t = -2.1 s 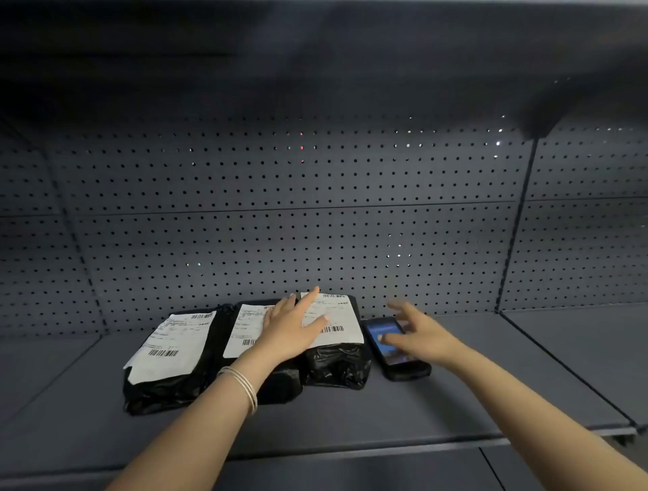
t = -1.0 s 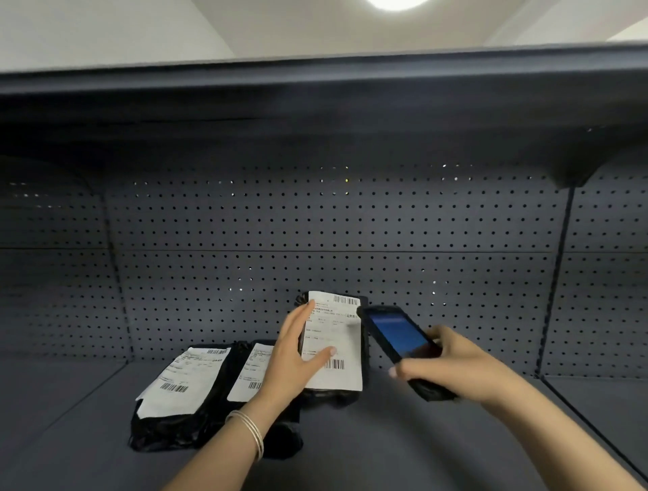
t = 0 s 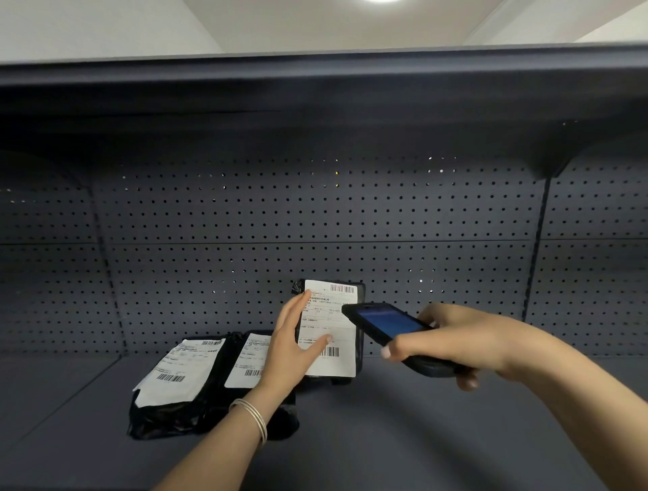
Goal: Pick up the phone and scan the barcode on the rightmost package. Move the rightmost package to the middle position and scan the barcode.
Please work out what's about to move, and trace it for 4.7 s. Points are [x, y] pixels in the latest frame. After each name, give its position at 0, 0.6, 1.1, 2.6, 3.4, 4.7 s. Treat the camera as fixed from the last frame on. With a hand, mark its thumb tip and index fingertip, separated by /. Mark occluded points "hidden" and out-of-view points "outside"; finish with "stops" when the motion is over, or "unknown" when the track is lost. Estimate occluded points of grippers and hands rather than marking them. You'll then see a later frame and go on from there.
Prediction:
black handheld phone scanner: [403, 337] [407, 337] [414, 341] [274, 355] [271, 340] [324, 349]
small black package with white label: [330, 331] [330, 332] [332, 335] [340, 390] stops
boxy black package with white label: [255, 383] [255, 383] [255, 383] [256, 382] [244, 354] [264, 345]
left hand: [328, 337]/[310, 292] [329, 338]/[311, 293] [330, 341]/[313, 295] [258, 361]/[251, 345] [250, 351]/[238, 319] [259, 351]/[244, 320]
right hand: [382, 358]/[408, 353] [388, 360]/[414, 357] [392, 361]/[430, 361] [250, 375]/[290, 362] [249, 364]/[295, 349] [302, 369]/[340, 364]

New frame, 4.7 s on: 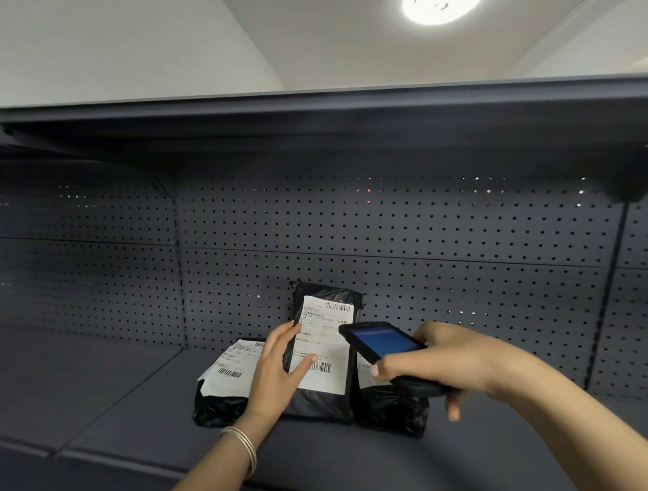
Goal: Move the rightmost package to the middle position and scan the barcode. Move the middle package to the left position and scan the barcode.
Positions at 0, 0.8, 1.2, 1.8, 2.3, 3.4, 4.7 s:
black handheld phone scanner: [395, 356] [317, 350] [263, 349] [250, 337] [261, 355] [269, 358] [349, 345]
boxy black package with white label: [323, 350] [319, 390] [312, 391] stops
soft black package with white label: [229, 381] [229, 381] [245, 381] [233, 359] [228, 355] [233, 356] [240, 377]
left hand: [315, 356]/[301, 325] [301, 366]/[303, 355] [240, 348]/[233, 343] [229, 322]/[226, 337] [223, 334]/[217, 332] [221, 331]/[213, 332] [300, 318]/[300, 304]
right hand: [372, 374]/[406, 374] [285, 369]/[330, 366] [227, 361]/[282, 364] [208, 351]/[267, 351] [233, 383]/[272, 366] [234, 382]/[282, 363] [330, 359]/[362, 354]

